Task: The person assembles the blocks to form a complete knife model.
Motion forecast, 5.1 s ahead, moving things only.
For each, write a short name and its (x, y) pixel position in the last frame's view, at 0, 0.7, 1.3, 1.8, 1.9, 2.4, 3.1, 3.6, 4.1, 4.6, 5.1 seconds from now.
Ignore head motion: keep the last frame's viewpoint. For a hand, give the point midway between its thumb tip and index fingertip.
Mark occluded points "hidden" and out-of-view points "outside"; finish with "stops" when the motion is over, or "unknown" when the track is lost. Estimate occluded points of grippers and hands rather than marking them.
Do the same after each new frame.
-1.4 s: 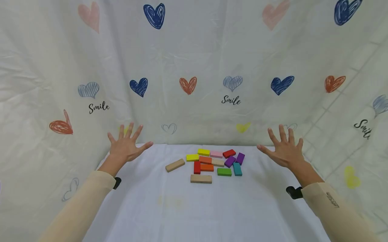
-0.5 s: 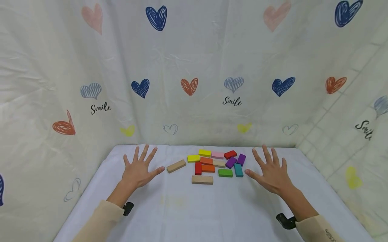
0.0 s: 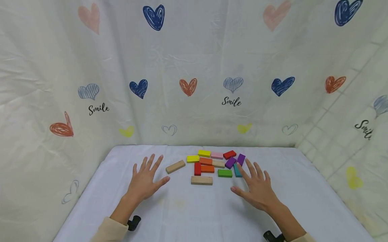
long natural wooden block: (175, 167) (175, 167) (176, 166) (176, 166) (176, 167) (174, 171) (176, 179) stops
left hand: (171, 167) (172, 169) (177, 169) (177, 170) (176, 170) (174, 172) (176, 180) stops
right hand: (240, 176) (219, 181) (214, 180) (213, 179) (213, 179) (213, 182) (213, 182) stops

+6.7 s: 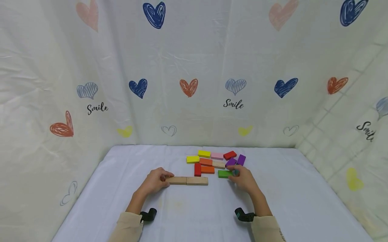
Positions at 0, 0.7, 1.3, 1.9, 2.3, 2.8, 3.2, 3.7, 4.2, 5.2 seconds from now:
green block: (225, 174) (223, 179) (221, 181) (217, 181) stops
purple block: (241, 160) (241, 160) (241, 160) (241, 160) (241, 160) (241, 160) (241, 160) (241, 160) (241, 160) (248, 163)
right hand: (234, 174) (231, 179) (229, 182) (225, 182) (223, 182) (223, 182) (223, 182) (237, 168) (248, 158) (257, 165)

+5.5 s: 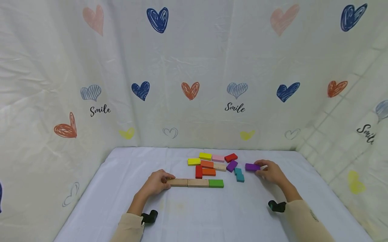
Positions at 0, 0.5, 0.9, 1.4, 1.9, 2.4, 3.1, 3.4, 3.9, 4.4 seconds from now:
purple block: (252, 167) (251, 173) (244, 182) (237, 189) (235, 187) (233, 184) stops
right hand: (261, 169) (260, 175) (252, 184) (244, 191) (242, 188) (240, 186) (238, 186) (238, 185) (238, 185) (238, 178)

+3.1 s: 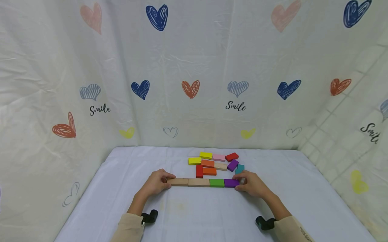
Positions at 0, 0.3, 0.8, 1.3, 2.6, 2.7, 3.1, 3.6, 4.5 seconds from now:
short natural wooden block: (221, 166) (221, 166) (221, 166) (221, 166) (226, 165) (229, 166) (244, 176) (248, 184) (246, 183)
right hand: (239, 185) (239, 185) (239, 185) (239, 177) (234, 166) (237, 167) (252, 176) (256, 185) (252, 181)

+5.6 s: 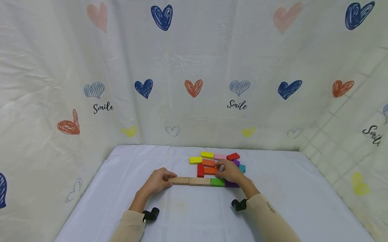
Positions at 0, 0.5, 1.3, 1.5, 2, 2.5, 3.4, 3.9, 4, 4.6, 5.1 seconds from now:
orange block: (211, 171) (217, 170) (212, 190) (210, 191) (208, 191) (206, 190) stops
right hand: (219, 171) (224, 170) (220, 190) (218, 192) (216, 192) (214, 191) (212, 190) (232, 166) (234, 165) stops

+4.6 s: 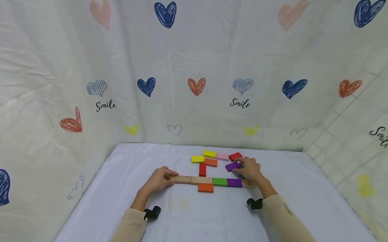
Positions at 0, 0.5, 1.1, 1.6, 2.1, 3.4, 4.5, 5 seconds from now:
purple block: (232, 166) (231, 164) (236, 171) (231, 187) (225, 189) (221, 189) stops
right hand: (239, 166) (239, 166) (245, 174) (239, 189) (233, 191) (230, 191) (221, 165) (219, 164)

